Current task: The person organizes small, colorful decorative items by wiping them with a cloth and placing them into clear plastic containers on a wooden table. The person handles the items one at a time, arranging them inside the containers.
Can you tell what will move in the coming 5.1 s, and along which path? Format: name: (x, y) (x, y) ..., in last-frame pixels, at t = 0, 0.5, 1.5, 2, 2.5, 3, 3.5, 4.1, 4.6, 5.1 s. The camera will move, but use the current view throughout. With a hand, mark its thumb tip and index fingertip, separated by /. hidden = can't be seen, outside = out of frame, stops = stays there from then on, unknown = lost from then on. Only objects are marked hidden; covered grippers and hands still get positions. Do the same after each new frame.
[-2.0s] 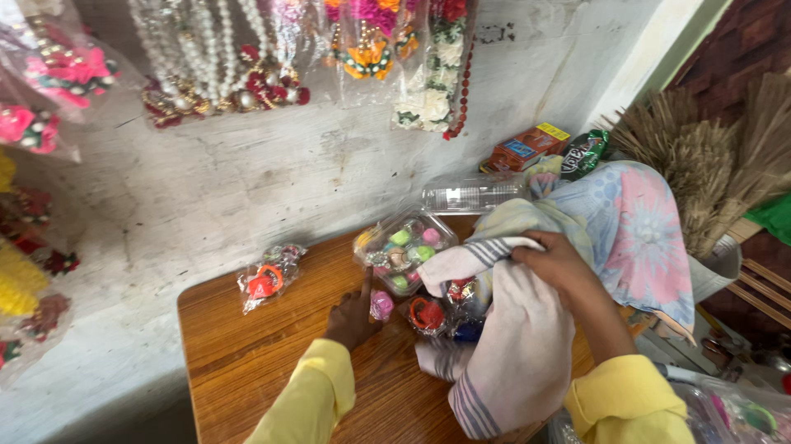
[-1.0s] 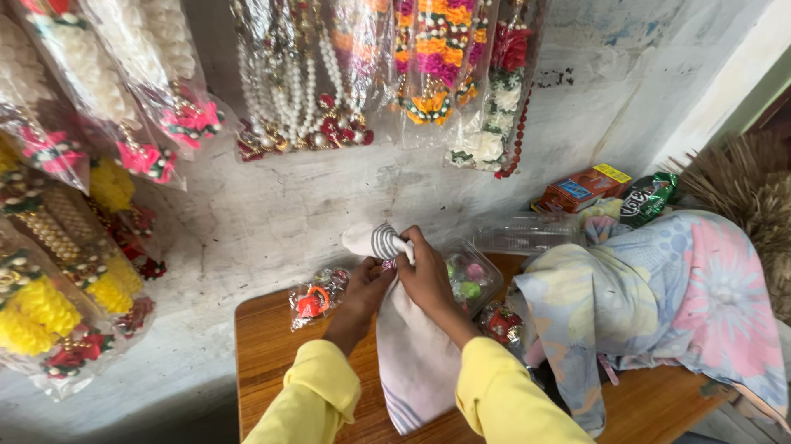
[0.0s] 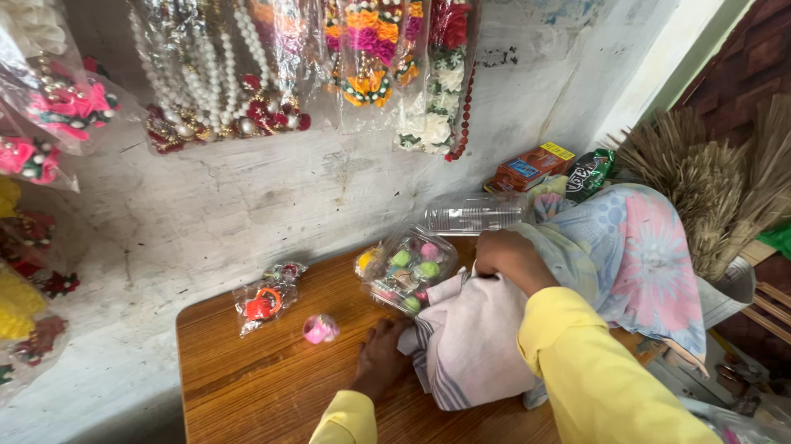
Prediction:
white cloth with dark stripes: (476, 339) (518, 361) (359, 337) (383, 338) (414, 362) (406, 335) (521, 335) (487, 331) (435, 319) (435, 311)
red-orange wrapped ornament: (430, 342) (430, 342) (378, 325) (355, 318) (360, 326) (335, 278) stops
red wrapped ornament: (459, 310) (459, 310) (459, 310) (459, 310) hidden hidden hidden hidden (419, 267) (312, 242)
left hand: (407, 360)/(409, 325) (419, 367)/(419, 328) (330, 300)/(342, 304) (334, 312)/(334, 302) (359, 341)/(359, 311) (302, 284)/(282, 273) (312, 326)/(307, 323) (452, 324)/(445, 302) (408, 263)/(407, 264) (303, 239)/(301, 245)
right hand: (488, 269)/(486, 258) (526, 292)/(518, 291) (354, 254)/(353, 238) (382, 282)/(382, 267) (395, 316)/(382, 301) (408, 274)/(410, 255) (549, 264)/(544, 256) (504, 271)/(502, 262) (454, 247)/(462, 224) (454, 251)/(450, 234)

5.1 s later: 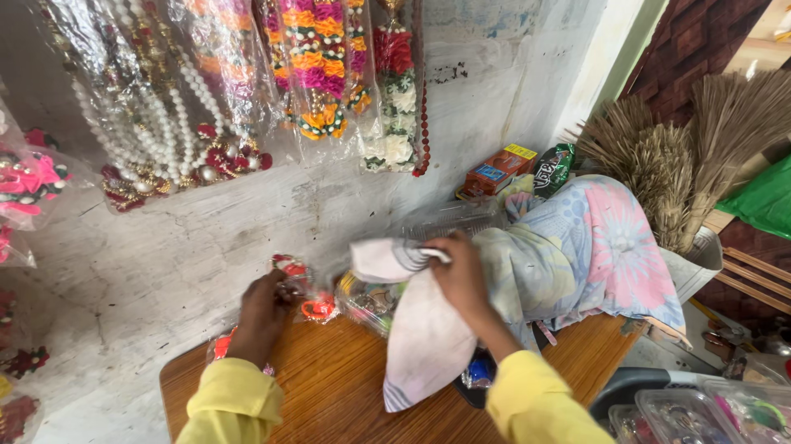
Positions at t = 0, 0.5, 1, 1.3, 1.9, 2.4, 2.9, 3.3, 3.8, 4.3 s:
white cloth with dark stripes: (420, 323) (501, 333) (540, 354) (430, 341) (390, 354) (405, 344) (418, 360) (419, 372) (374, 345) (364, 387)
red wrapped ornament: (290, 274) (289, 305) stops
blue wrapped ornament: (477, 371) (477, 374) (477, 376) (399, 320) (279, 315) (284, 326) (290, 337) (295, 346) stops
yellow wrapped ornament: (345, 284) (345, 284) (345, 284) (345, 284) (345, 284) (345, 284) (350, 290) (321, 248) (234, 330) (261, 361)
left hand: (281, 271)/(280, 278) (363, 321)/(364, 314) (472, 389)/(455, 354) (408, 328)/(395, 306) (291, 326)/(267, 315) (337, 276)/(340, 260) (349, 306)/(358, 287) (332, 264)/(309, 239) (235, 336)/(241, 335) (319, 354)/(315, 344)
right hand: (430, 262)/(424, 246) (512, 253)/(507, 241) (532, 314)/(528, 306) (422, 320)/(421, 291) (386, 277)/(373, 256) (407, 293)/(398, 284) (433, 314)/(422, 305) (429, 306)/(419, 289) (321, 337)/(302, 308) (376, 385)/(366, 349)

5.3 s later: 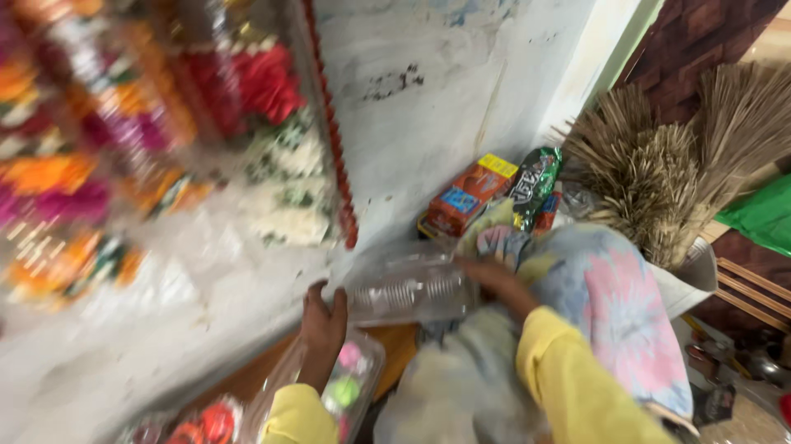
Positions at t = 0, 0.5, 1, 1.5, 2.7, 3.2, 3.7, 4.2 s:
large clear hinged container with sticker: (405, 286) (454, 262) (342, 402) outside outside outside outside outside
left hand: (340, 288)/(322, 277) (352, 279)/(363, 293) (178, 372)/(254, 361) outside outside outside outside outside
right hand: (457, 256)/(468, 267) (493, 252)/(534, 223) outside unknown

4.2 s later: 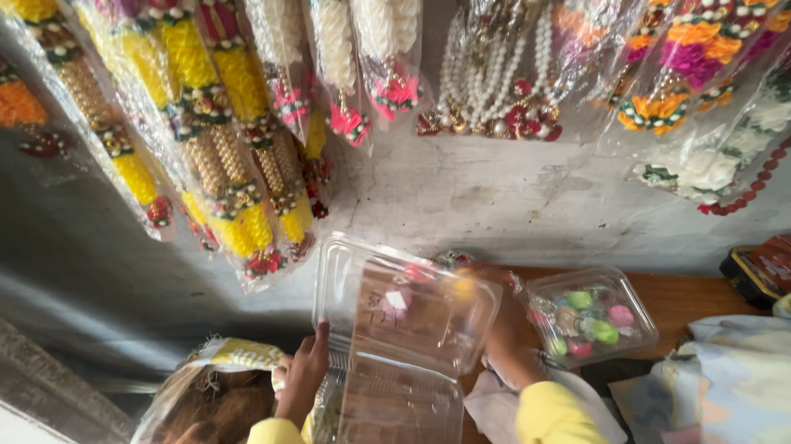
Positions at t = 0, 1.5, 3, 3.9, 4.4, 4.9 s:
blue wrapped ornament: (473, 324) (473, 324) (491, 346) (413, 433) (407, 429) (411, 410)
yellow wrapped ornament: (463, 287) (363, 415) (351, 414) stops
large clear hinged container with sticker: (398, 358) (419, 378) (408, 360) stops
left hand: (323, 345)/(321, 339) (357, 407)/(335, 358) (364, 412)/(364, 372) (383, 421)/(373, 367) (381, 409)/(370, 368) (389, 417)/(367, 381)
right hand: (488, 279)/(515, 268) (381, 418)/(384, 388) (497, 363)/(490, 317) (453, 411)/(435, 393) (404, 437)/(410, 401) (417, 419)/(423, 376)

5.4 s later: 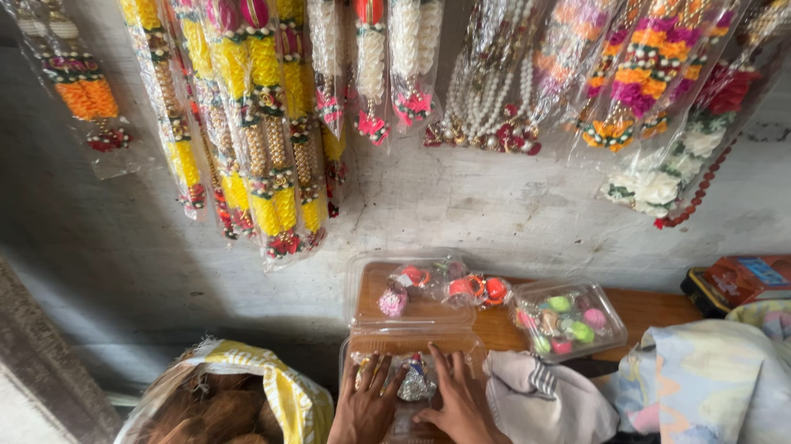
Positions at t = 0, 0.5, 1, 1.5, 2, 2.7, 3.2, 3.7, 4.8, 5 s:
red wrapped ornament: (465, 290) (463, 290) (465, 307) (496, 324) (461, 389) (436, 380) (444, 399) (435, 398) (447, 359) (447, 359)
left hand: (395, 403)/(403, 362) (392, 392)/(414, 355) (395, 397)/(411, 354) (399, 387)/(396, 351) (411, 389)/(415, 367) (407, 392)/(406, 367) (406, 390)/(405, 367) (405, 389)/(402, 364) (403, 395)/(424, 360) (408, 390)/(423, 361)
right hand: (420, 406)/(434, 338) (481, 315)/(475, 277) (466, 326)/(477, 302) (501, 353)/(512, 308) (452, 415)/(463, 351) (433, 389)/(430, 348) (454, 382)/(437, 352) (453, 420)/(437, 375) (447, 317)/(452, 315) (482, 277)/(486, 254)

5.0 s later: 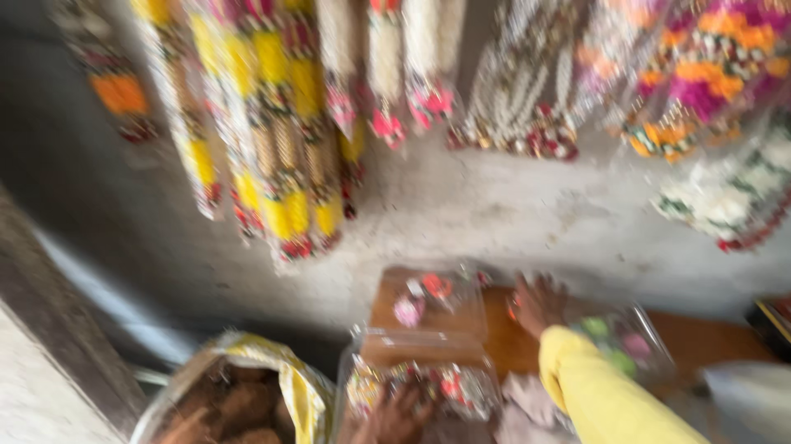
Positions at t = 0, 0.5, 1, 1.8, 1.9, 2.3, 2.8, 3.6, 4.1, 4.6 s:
red-orange wrapped ornament: (514, 306) (503, 323) (490, 344) (484, 443) outside outside outside outside outside outside
left hand: (423, 417)/(440, 388) (431, 428)/(448, 401) (424, 432)/(450, 400) (427, 431)/(451, 397) (428, 430)/(451, 396) (427, 429)/(449, 396) (426, 428)/(450, 396) (432, 429)/(451, 395) (456, 441)/(461, 401) outside/(466, 427)
right hand: (509, 298)/(516, 273) (508, 333)/(493, 305) (487, 342)/(511, 322) outside/(482, 440) outside/(479, 437) outside/(477, 425) outside/(458, 434) (497, 442)/(479, 429) (515, 320)/(503, 311) (492, 317)/(501, 295)

